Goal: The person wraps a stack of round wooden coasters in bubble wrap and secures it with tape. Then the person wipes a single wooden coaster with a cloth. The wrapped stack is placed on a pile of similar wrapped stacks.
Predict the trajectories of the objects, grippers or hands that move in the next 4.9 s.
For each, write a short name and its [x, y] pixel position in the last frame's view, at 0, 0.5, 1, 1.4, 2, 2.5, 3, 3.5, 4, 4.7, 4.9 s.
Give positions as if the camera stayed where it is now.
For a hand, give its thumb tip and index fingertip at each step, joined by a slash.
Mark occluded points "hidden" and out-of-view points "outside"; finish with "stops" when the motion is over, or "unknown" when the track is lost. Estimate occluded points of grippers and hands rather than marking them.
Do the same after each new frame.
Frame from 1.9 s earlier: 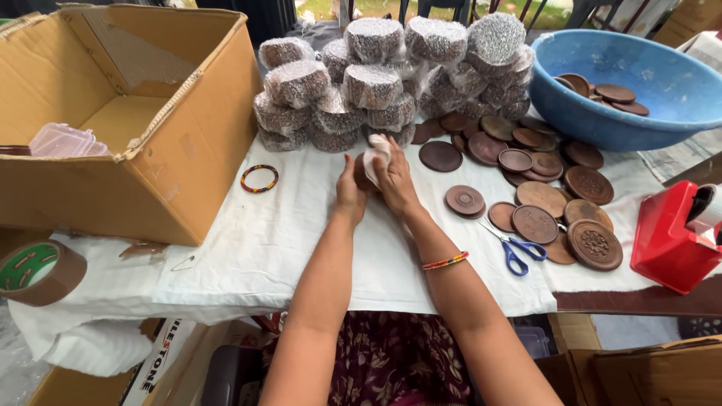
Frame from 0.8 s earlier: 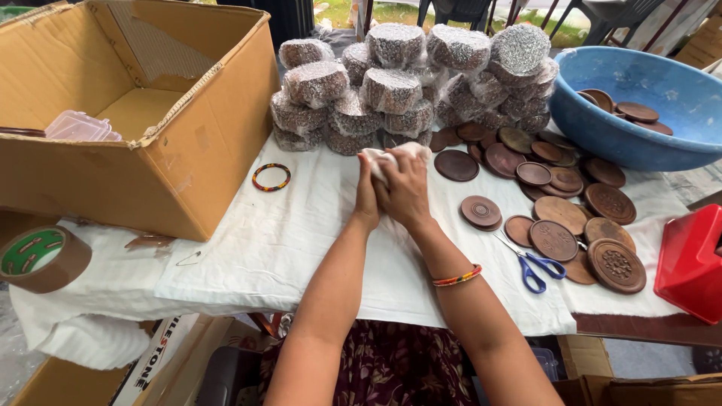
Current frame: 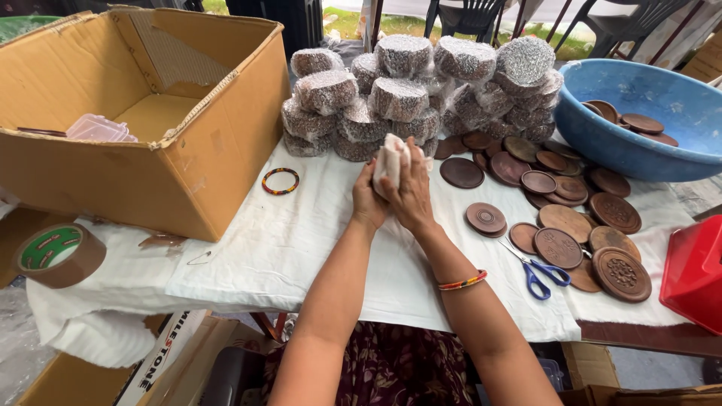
round wooden coaster holder: [381, 180] [400, 179] [402, 183] [399, 177] [383, 177] [391, 177] [385, 172] [383, 172] [383, 180] [384, 174] [386, 174]
white wiping cloth: [390, 161] [420, 177] [420, 170] [435, 169] [395, 159] [397, 175] [388, 184] [396, 175] [392, 177] [392, 172] [393, 185]
left hand: [369, 161]/[387, 149] [374, 159]/[392, 157] [397, 168]/[389, 165] [376, 166]/[391, 162] [359, 164]/[389, 156] [372, 163]/[386, 153] [364, 160]/[385, 159] [359, 158]/[380, 157] [369, 163]/[383, 152] [367, 159]/[398, 162] [364, 158]/[392, 160]
right hand: [383, 177]/[401, 144] [435, 156]/[409, 160] [430, 168]/[435, 151] [437, 166]/[444, 164] [369, 197]/[377, 170] [370, 187]/[389, 189] [373, 190]/[380, 162] [396, 185]/[402, 172] [395, 187]/[390, 171] [393, 184]/[390, 180] [389, 195]/[388, 195]

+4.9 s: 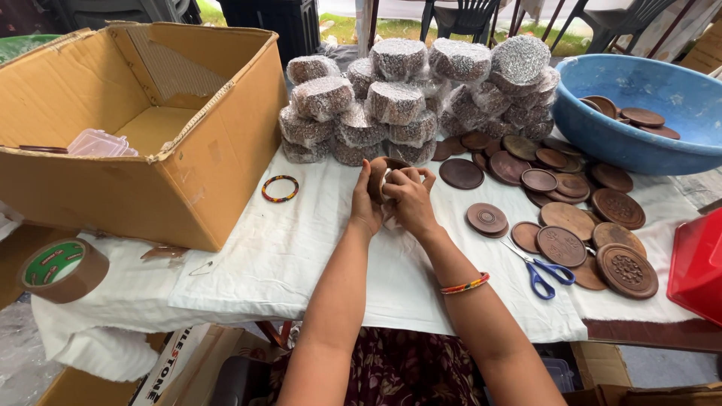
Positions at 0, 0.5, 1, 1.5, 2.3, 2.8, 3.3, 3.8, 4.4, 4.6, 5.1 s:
round wooden coaster holder: [384, 177] [380, 177] [387, 183] [376, 175] [375, 175] [383, 187] [377, 183] [379, 185] [374, 185] [374, 184] [368, 182]
white wiping cloth: [390, 187] [385, 169] [395, 221] [378, 183] [394, 180] [388, 231] [387, 234] [386, 236] [384, 237] [384, 236] [386, 217]
left hand: [361, 162]/[389, 162] [357, 165]/[384, 163] [370, 173]/[378, 152] [351, 165]/[368, 151] [354, 166]/[363, 152] [367, 168]/[378, 156] [355, 167]/[367, 156] [362, 170]/[372, 160] [355, 171]/[370, 162] [354, 171]/[366, 161] [350, 167]/[355, 156]
right hand: [387, 197]/[387, 197] [385, 197]/[378, 173] [399, 170]/[392, 179] [367, 202]/[372, 179] [369, 205]/[375, 182] [375, 186]/[377, 192] [370, 195]/[376, 194] [368, 199]/[375, 193] [366, 202]/[370, 184] [367, 202]/[377, 198] [373, 192]/[395, 195]

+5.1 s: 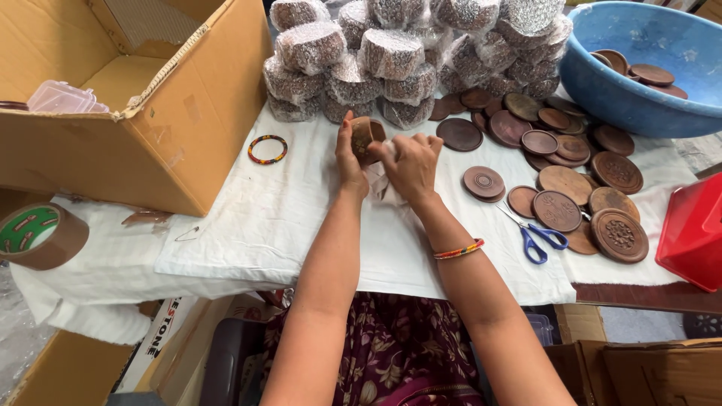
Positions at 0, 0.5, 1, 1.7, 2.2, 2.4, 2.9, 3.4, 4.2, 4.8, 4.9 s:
round wooden coaster holder: [365, 140] [368, 143] [367, 143] [383, 141] [375, 141] [383, 141] [380, 137] [383, 133] [378, 136] [384, 141] [384, 142]
white wiping cloth: [384, 178] [382, 139] [381, 150] [385, 187] [393, 168] [391, 179] [396, 162] [390, 136] [396, 133] [400, 143] [400, 143]
left hand: [346, 122]/[352, 111] [353, 126]/[364, 116] [353, 126]/[367, 118] [375, 128]/[389, 119] [361, 123]/[383, 119] [369, 121]/[384, 112] [369, 130]/[387, 115] [365, 122]/[393, 119] [364, 125]/[376, 110] [377, 127]/[375, 109] [375, 124]/[373, 110]
right hand: [371, 150]/[394, 155] [361, 165]/[377, 135] [361, 165]/[378, 152] [375, 142]/[377, 147] [389, 137]/[392, 147] [395, 132]/[393, 133] [383, 141]/[385, 131] [369, 150]/[380, 143] [371, 159]/[382, 148] [376, 173]/[376, 166] [375, 174]/[375, 168]

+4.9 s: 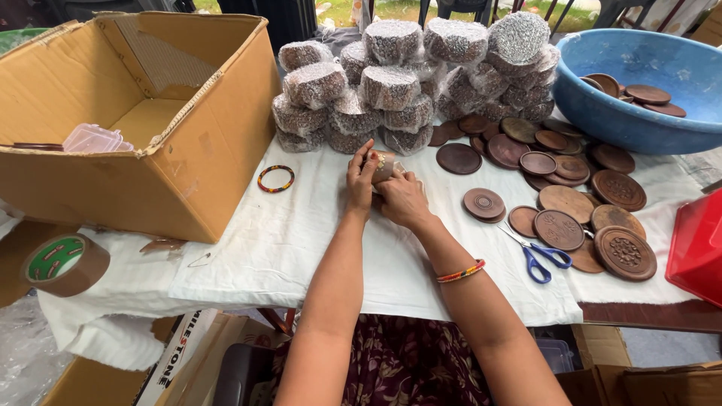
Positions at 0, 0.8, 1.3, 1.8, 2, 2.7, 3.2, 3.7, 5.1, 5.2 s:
round wooden coaster holder: [384, 170] [368, 167] [368, 163] [375, 169] [375, 170] [377, 169] [374, 167] [376, 169] [387, 170] [388, 171]
white wiping cloth: [399, 170] [389, 174] [409, 184] [417, 194] [395, 174] hidden hidden [410, 164] [415, 167] [408, 167]
left hand: [374, 154]/[373, 141] [349, 151]/[368, 143] [350, 153]/[369, 145] [357, 154]/[370, 145] [355, 153]/[368, 144] [359, 154]/[374, 146] [355, 154]/[365, 145] [346, 151]/[362, 143] [367, 151]/[379, 145] [372, 154]/[386, 145]
right hand: [377, 200]/[377, 195] [362, 191]/[372, 190] [363, 186]/[372, 164] [369, 179]/[369, 182] [380, 165]/[379, 172] [367, 188]/[369, 178] [370, 186]/[376, 185] [422, 145]/[415, 142] [429, 146]/[426, 136] [417, 150]/[412, 139]

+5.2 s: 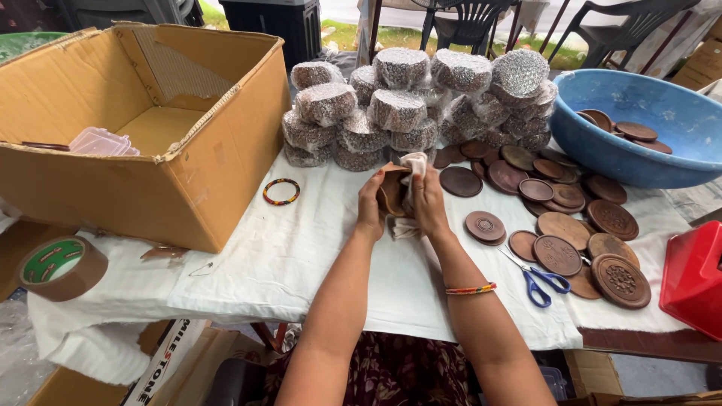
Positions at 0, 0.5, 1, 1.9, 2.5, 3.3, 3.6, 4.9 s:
white wiping cloth: [412, 186] [407, 194] [406, 202] [405, 208] stops
left hand: [378, 172]/[391, 164] [387, 177]/[396, 168] [389, 184]/[392, 166] [392, 188]/[399, 174] [392, 188]/[393, 173] [389, 187]/[399, 182] stops
right hand: [422, 171]/[417, 159] [410, 188]/[412, 164] [407, 188]/[411, 175] [408, 187]/[412, 173] [406, 189]/[409, 179] [405, 186]/[413, 186] [405, 190]/[409, 187] [406, 184]/[412, 184]

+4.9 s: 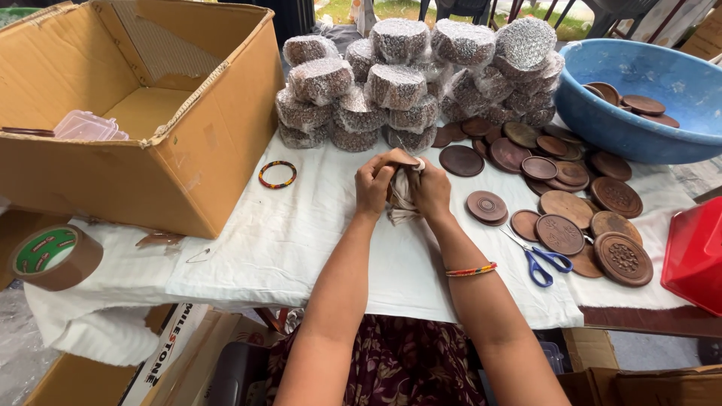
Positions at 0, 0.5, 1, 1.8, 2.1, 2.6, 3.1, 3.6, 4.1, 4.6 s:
round wooden coaster holder: [398, 170] [395, 169] [395, 170] [379, 162] [368, 156] [393, 161] [388, 170] [392, 178] [386, 177] [387, 174]
left hand: [390, 168]/[399, 158] [385, 165]/[397, 158] [385, 167]/[397, 158] [357, 152]/[378, 149] [344, 152]/[367, 141] [372, 153]/[388, 146] [381, 156]/[385, 141] [376, 155]/[396, 155] [375, 154]/[392, 153] [372, 155]/[390, 154]
right hand: [407, 163]/[414, 163] [405, 170]/[411, 157] [406, 160]/[413, 158] [407, 159]/[402, 175] [408, 152]/[415, 155] [408, 163]/[413, 156] [401, 168]/[416, 153] [406, 170]/[410, 155] [397, 179]/[400, 168] [407, 165]/[413, 152]

